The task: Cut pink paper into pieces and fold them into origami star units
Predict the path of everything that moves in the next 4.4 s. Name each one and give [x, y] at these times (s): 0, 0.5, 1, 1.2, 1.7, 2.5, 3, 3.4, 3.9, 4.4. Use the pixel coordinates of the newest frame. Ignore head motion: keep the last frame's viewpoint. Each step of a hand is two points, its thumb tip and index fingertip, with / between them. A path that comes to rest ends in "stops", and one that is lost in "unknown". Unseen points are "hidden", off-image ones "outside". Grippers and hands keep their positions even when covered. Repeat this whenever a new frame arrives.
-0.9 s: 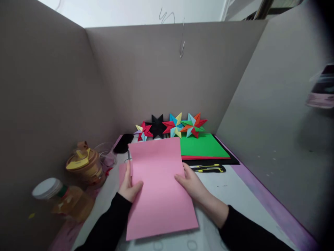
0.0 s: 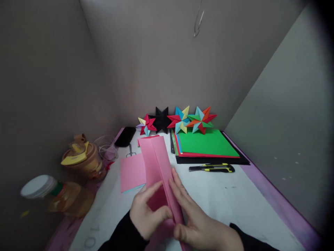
pink paper sheet: [158, 180] [161, 188] [154, 179] [155, 181] [152, 205] [164, 216] [157, 194] [161, 214] [164, 187] [167, 186]
pink paper sheet: hidden [186, 200] [224, 159] [219, 153] [214, 156] stops
left hand: [168, 209]/[164, 181] [161, 188]/[157, 196] [145, 173]/[141, 177] [143, 175]/[140, 172] [131, 203]/[133, 194] [134, 180]/[140, 174] [112, 170]/[137, 169] [143, 187]/[141, 173] [140, 188]/[133, 165] [144, 186]/[140, 186]
right hand: [176, 239]/[170, 180] [180, 199]/[179, 167] [225, 168]/[229, 162] [219, 165]/[216, 162] [179, 214]/[166, 201] [185, 190]/[180, 193] [196, 225]/[179, 220] outside [187, 179]/[182, 176] [186, 180]/[186, 179]

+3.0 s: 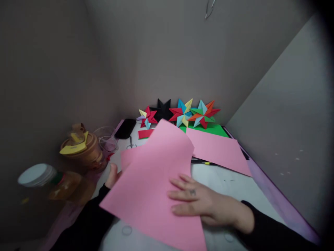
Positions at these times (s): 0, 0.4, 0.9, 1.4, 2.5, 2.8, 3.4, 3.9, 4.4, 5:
pink paper sheet: [159, 185] [162, 204] [165, 178] [168, 178] [170, 190] [171, 194] [171, 192] [168, 188] stops
left hand: [113, 161]/[138, 160] [144, 178]/[142, 164] [142, 179]/[134, 157] [146, 177]/[142, 176] [139, 178]/[138, 169] [141, 182]/[142, 176] [140, 179]/[142, 177] [138, 174]/[138, 172] [136, 174]/[136, 171] [135, 173]/[134, 171]
right hand: [198, 215]/[182, 210] [206, 248]/outside [189, 171]/[184, 169] [187, 173]/[187, 171] [191, 173]/[197, 178] [192, 174]/[198, 180] [192, 172]/[198, 178] [193, 173]/[198, 176] [195, 170]/[199, 174] [197, 170]/[197, 171]

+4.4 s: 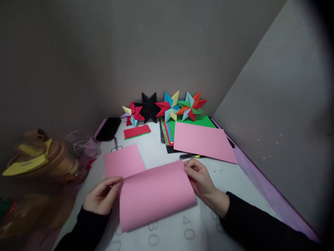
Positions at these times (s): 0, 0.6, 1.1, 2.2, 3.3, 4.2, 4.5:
pink paper sheet: [156, 195] [156, 193] [157, 193] [158, 193] [161, 195] stops
left hand: [120, 183]/[120, 180] [119, 182]/[118, 179] [119, 185]/[120, 181] [122, 184]/[120, 179] [125, 188]/[124, 181] [124, 192]/[128, 189] [126, 187]/[128, 184]
right hand: [185, 168]/[189, 172] [187, 169]/[186, 170] [185, 168]/[191, 172] [185, 167]/[192, 171] [184, 166]/[189, 163] stops

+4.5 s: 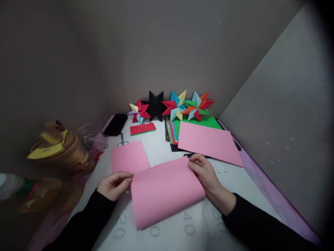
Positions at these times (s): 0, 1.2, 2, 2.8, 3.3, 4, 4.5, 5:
pink paper sheet: [165, 191] [163, 200] [163, 200] [165, 206] [162, 198] [157, 185] [156, 185] [157, 189]
left hand: [131, 179]/[133, 177] [134, 183]/[139, 181] [151, 202]/[157, 176] unknown
right hand: [188, 163]/[192, 162] [185, 176]/[180, 177] outside/[161, 223] outside outside/[194, 211] outside/[162, 215] [186, 219]/[179, 200] [191, 188]/[190, 181]

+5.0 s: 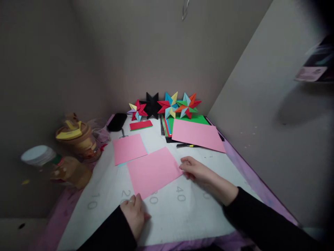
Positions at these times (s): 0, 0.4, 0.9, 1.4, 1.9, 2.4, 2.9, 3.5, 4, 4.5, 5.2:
pink paper sheet: [154, 172] [156, 168] [147, 148] [147, 151] [150, 152] [148, 153] [152, 147] stops
black and yellow utility knife: [190, 146] [190, 146] [190, 146] [190, 146] [190, 146] [190, 146] [190, 145] [187, 145] [191, 150] [194, 147] [193, 152]
right hand: [181, 166]/[181, 162] [179, 163]/[184, 164] [163, 150]/[164, 142] [165, 160]/[159, 153] [159, 182]/[152, 166] [166, 172]/[164, 161] [195, 146]/[191, 143] [192, 147]/[183, 143] [201, 151]/[189, 146] [193, 147]/[189, 144] [193, 153]/[188, 149]

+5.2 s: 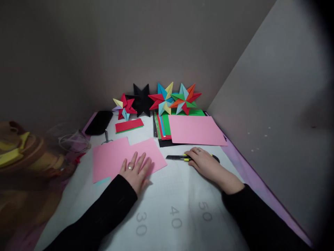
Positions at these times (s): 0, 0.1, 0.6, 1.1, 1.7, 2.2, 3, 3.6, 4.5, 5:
black and yellow utility knife: [190, 158] [189, 159] [188, 160] [191, 158] [187, 162] [190, 158] [188, 161] [177, 160] [179, 161] [181, 164]
right hand: [190, 160]/[185, 155] [189, 161]/[184, 156] [188, 162]/[182, 157] [191, 159]/[185, 154] [186, 164]/[180, 158] [188, 161]/[183, 155] [186, 163]/[180, 157] [176, 163]/[171, 157] [178, 165]/[173, 158] [180, 167]/[174, 161]

